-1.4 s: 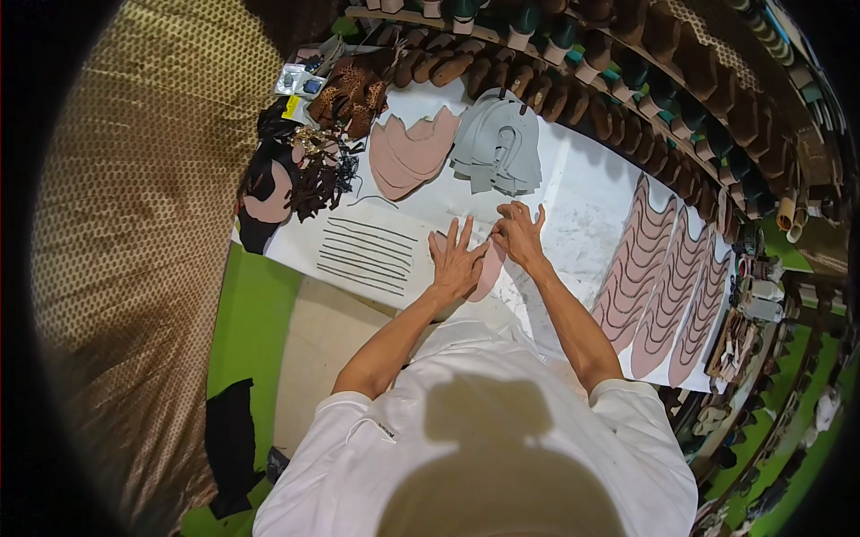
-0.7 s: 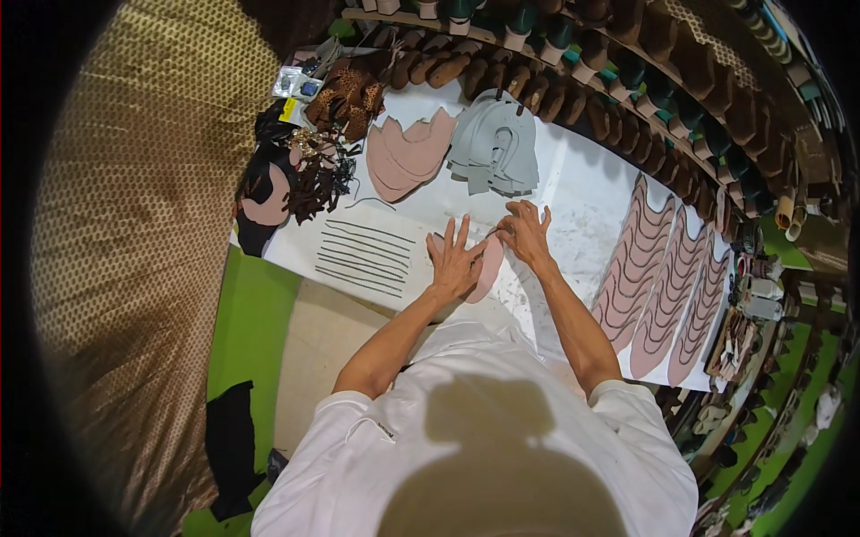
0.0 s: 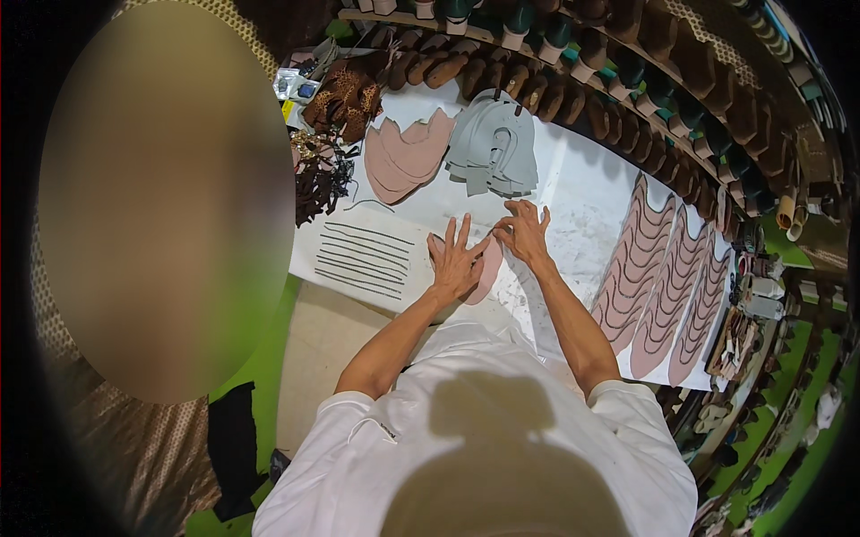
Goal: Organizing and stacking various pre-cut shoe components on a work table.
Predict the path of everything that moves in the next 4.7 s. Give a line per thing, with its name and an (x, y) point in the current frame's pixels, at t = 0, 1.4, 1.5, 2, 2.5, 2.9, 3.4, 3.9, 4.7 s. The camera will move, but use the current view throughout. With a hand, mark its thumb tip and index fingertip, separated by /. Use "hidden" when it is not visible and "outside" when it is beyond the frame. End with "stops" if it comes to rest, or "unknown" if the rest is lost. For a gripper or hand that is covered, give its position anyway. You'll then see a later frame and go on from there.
pink shoe upper with black trim: (484, 278) (485, 277) (485, 277) (487, 277) (483, 280) (469, 282) (470, 280) (461, 280) (454, 278)
left hand: (480, 261)/(489, 240) (481, 259)/(489, 237) (481, 259)/(488, 237) (486, 258)/(490, 236) (479, 264)/(479, 240) (457, 287)/(458, 267) (455, 285)/(457, 266) (450, 279)/(448, 255) (441, 268)/(442, 238)
right hand: (496, 235)/(497, 231) (496, 233)/(497, 229) (496, 232)/(497, 229) (495, 231)/(497, 226) (500, 242)/(493, 231) (491, 256)/(485, 242) (489, 264)/(482, 251) (480, 278)/(472, 265) (463, 274)/(456, 261)

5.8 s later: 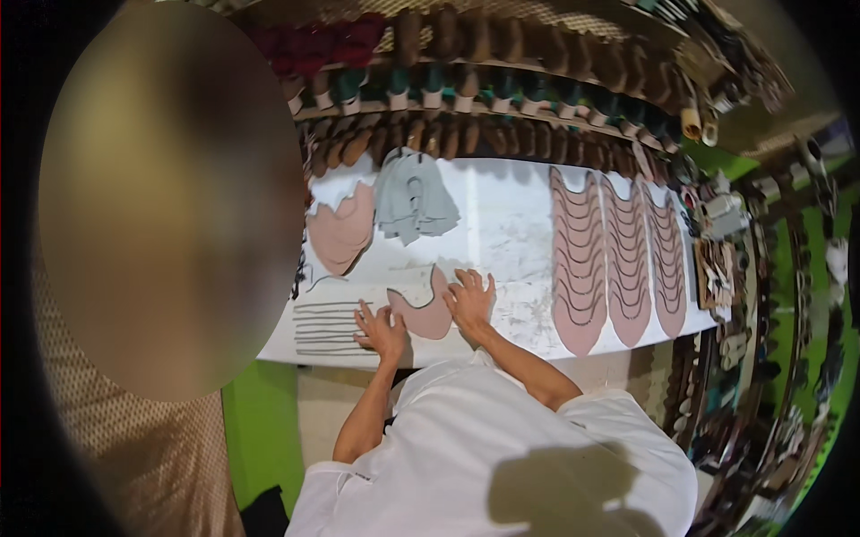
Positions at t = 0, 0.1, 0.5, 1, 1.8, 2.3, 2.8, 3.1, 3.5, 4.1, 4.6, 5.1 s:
pink shoe upper with black trim: (426, 320) (430, 316) (448, 317) (497, 344) (529, 225) (528, 197) stops
pink U-shaped shoe upper: (345, 231) (345, 231) (345, 231) (345, 231) (345, 231) (345, 231) (345, 231) (345, 231) (345, 231) (347, 221) (311, 129) (405, 288)
left hand: (400, 316)/(390, 309) (399, 309)/(394, 306) (414, 307)/(409, 308) (464, 322)/(460, 317) (493, 207)/(491, 205) (491, 180)/(488, 179) (504, 202)/(496, 187) (509, 212)/(503, 192) (408, 268)/(399, 257) (365, 265)/(365, 248) (367, 262)/(370, 249) (331, 279)/(330, 266)
right hand: (447, 293)/(452, 287) (450, 288)/(454, 286) (473, 295)/(476, 293) (524, 325)/(527, 321) (548, 216)/(550, 214) (548, 191)/(552, 188) (534, 203)/(543, 187) (532, 197)/(537, 185) (441, 226)/(442, 222) (379, 237)/(377, 234) (348, 129)/(345, 123) (445, 302)/(443, 293)

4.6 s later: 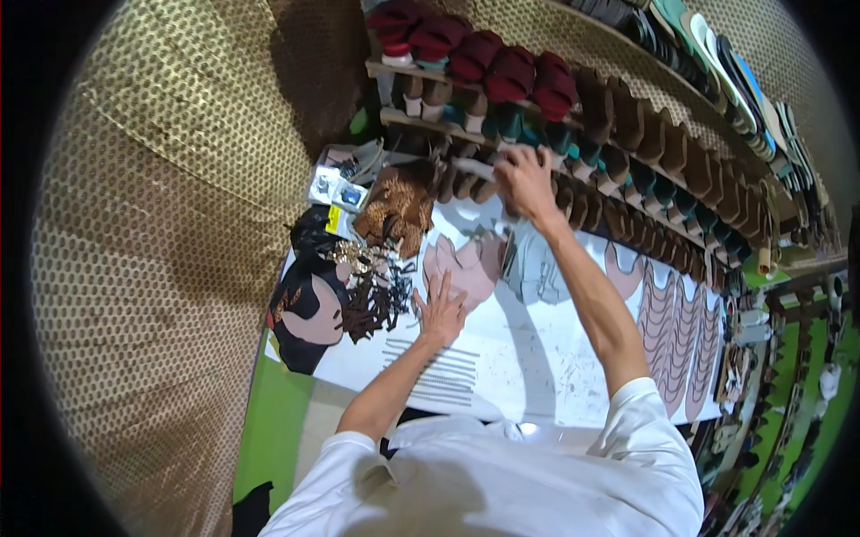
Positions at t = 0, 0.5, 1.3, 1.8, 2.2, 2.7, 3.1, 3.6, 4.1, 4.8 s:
pink U-shaped shoe upper: (481, 170) (531, 359) (545, 383) (545, 383) (545, 383) (545, 383) (545, 383) (539, 378) (536, 374) (534, 372)
thin black trim strip: (433, 345) (433, 345) (454, 348) (480, 356) (513, 373) (532, 380) (532, 379) (531, 375) (533, 367) (532, 367)
left hand: (462, 310)/(466, 296) (423, 320)/(423, 305) (449, 353)/(448, 339) (472, 363)/(467, 359) (475, 366)/(473, 361) (491, 363)/(489, 360) (481, 350)/(491, 339) (483, 350)/(493, 338) (479, 353)/(494, 341) (475, 353)/(494, 341)
right hand: (501, 177)/(498, 170) (541, 368)/(542, 360) (477, 352)/(477, 350) (498, 357)/(504, 351) (546, 387)/(549, 387) (563, 399)/(565, 401) (567, 399)/(569, 399) (502, 363)/(503, 359) (509, 345)/(510, 342) (505, 340)/(505, 339)

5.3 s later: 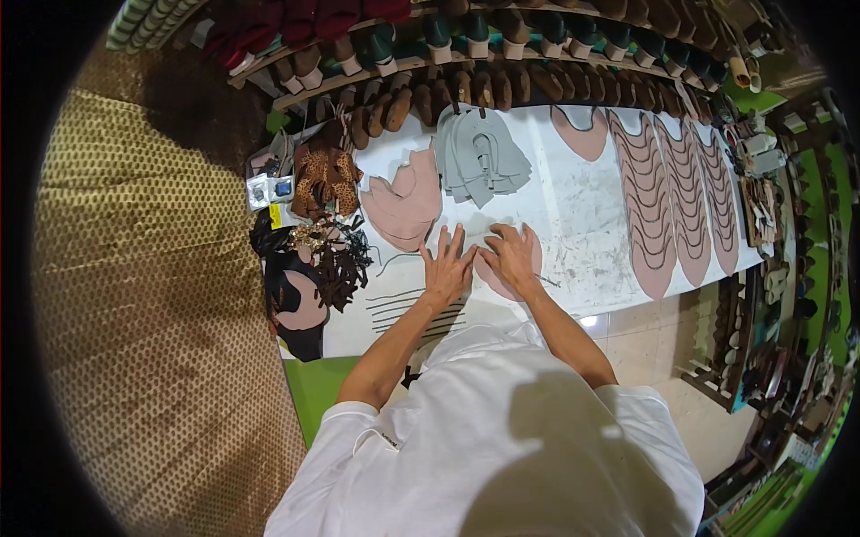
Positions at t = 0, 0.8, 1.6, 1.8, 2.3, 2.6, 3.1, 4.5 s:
right hand: (484, 251)/(487, 246) (498, 256)/(502, 258) (496, 260)/(499, 259) (495, 261)/(499, 262) (494, 259)/(497, 261) (497, 260)/(501, 260) (494, 264)/(497, 263) (502, 273)/(504, 272)

